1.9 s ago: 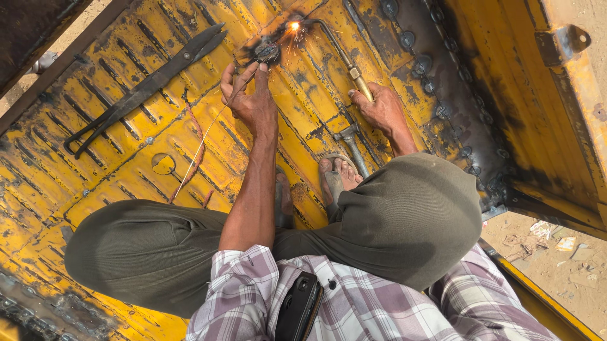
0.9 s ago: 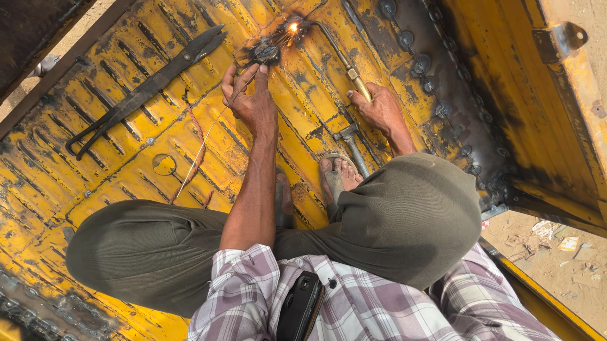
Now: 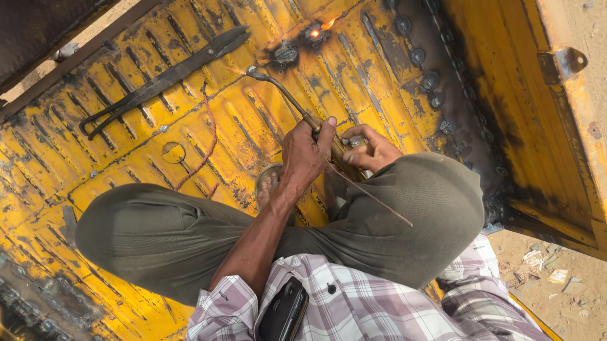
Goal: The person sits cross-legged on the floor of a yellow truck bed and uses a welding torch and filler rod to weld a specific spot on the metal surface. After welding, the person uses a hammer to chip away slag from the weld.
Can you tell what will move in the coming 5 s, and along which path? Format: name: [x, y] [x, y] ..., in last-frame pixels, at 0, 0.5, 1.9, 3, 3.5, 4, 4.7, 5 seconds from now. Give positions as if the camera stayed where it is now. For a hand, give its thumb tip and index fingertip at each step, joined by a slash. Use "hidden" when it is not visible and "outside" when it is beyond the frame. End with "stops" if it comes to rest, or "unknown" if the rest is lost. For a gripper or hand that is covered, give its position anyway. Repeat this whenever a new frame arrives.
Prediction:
brass gas welding torch: [316, 127] [287, 146] [294, 134] [299, 140] [300, 144] [297, 133] [300, 145] [298, 141]
thin copper filler rod: [365, 192] [347, 220] [336, 205] [342, 219] [342, 218] [340, 206] [343, 218] [344, 221]
small steel hammer: [360, 154] [355, 157] [352, 44] [343, 40] [351, 32] [331, 42] [333, 45] [322, 49]
left hand: [330, 123]/[325, 134] [302, 141]/[299, 156] [314, 132]/[308, 140] [316, 139]/[311, 145] [316, 141]/[311, 148] [316, 140]/[311, 148] [316, 145]/[310, 149] [316, 148]/[312, 151]
right hand: [346, 156]/[347, 141] [353, 169]/[359, 167] [353, 68]/[353, 42] [349, 62]/[348, 34] [357, 58]/[354, 30] [345, 69]/[335, 43] [344, 63]/[336, 33] [335, 72]/[323, 45]

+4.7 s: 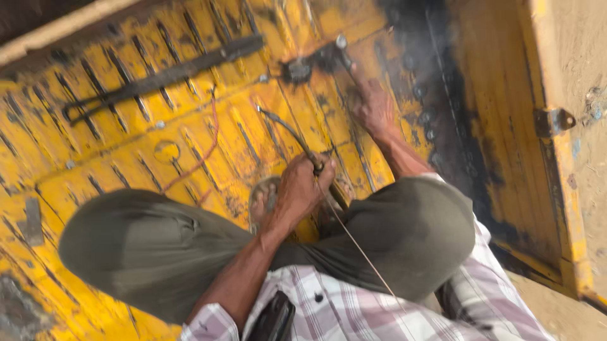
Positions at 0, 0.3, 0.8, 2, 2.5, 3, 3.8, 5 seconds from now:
brass gas welding torch: [315, 163] [313, 159] [317, 166] [320, 162] [373, 150] [331, 161] stops
thin copper filler rod: [354, 240] [355, 242] [360, 246] [356, 244] [353, 235] [351, 227] [352, 236] [351, 235]
small steel hammer: [352, 72] [342, 74] [325, 83] [364, 156] [364, 156] [364, 156] [411, 80] [412, 49]
left hand: [333, 165]/[324, 168] [333, 168]/[325, 170] [334, 168]/[327, 171] [343, 164]/[333, 168] [329, 144]/[329, 141] [345, 159]/[332, 166] [348, 160]/[337, 166] [349, 163]/[335, 174]
right hand: [356, 89]/[355, 61] [346, 96]/[341, 70] [334, 106]/[326, 81] [343, 187]/[332, 172] [362, 174]/[372, 156] [350, 180]/[349, 164] [402, 109]/[417, 82] [404, 93]/[412, 58]

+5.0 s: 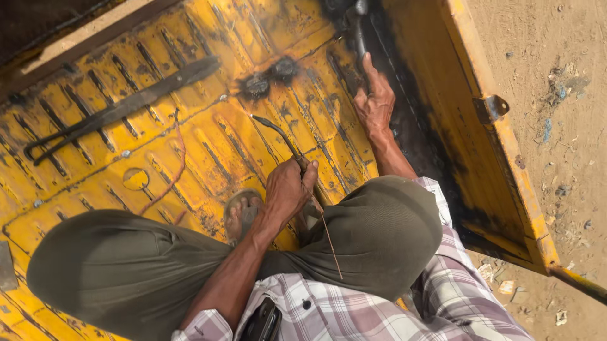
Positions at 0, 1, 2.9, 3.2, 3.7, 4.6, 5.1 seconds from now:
brass gas welding torch: [303, 163] [302, 175] [353, 156] [376, 193] [405, 177] [436, 207] [424, 174]
thin copper filler rod: [328, 235] [335, 244] hidden hidden hidden [91, 117] [84, 184]
small steel hammer: [362, 49] [332, 65] [344, 147] stops
left hand: [317, 165]/[307, 178] [316, 176]/[307, 185] [348, 14]/[353, 21] [318, 63]/[324, 76] [118, 103]/[127, 109] [230, 107]/[218, 105] [168, 142]/[161, 137]
right hand: [366, 92]/[367, 58] [343, 102]/[336, 79] [389, 214]/[395, 202] [387, 212]/[392, 202] [394, 216]/[399, 206] [417, 219]/[422, 212] [401, 195]/[401, 198]

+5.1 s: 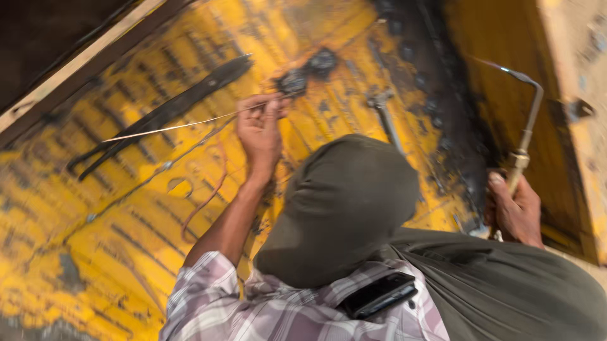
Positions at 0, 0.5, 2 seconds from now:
brass gas welding torch: [520, 160] hidden [432, 124]
thin copper filler rod: [194, 123] [315, 108] hidden
left hand: [276, 94]/[270, 89] [309, 109]/[308, 107] [171, 53]/[165, 35]
right hand: [491, 179]/[487, 183] [470, 175]/[466, 184] [417, 147]/[421, 148]

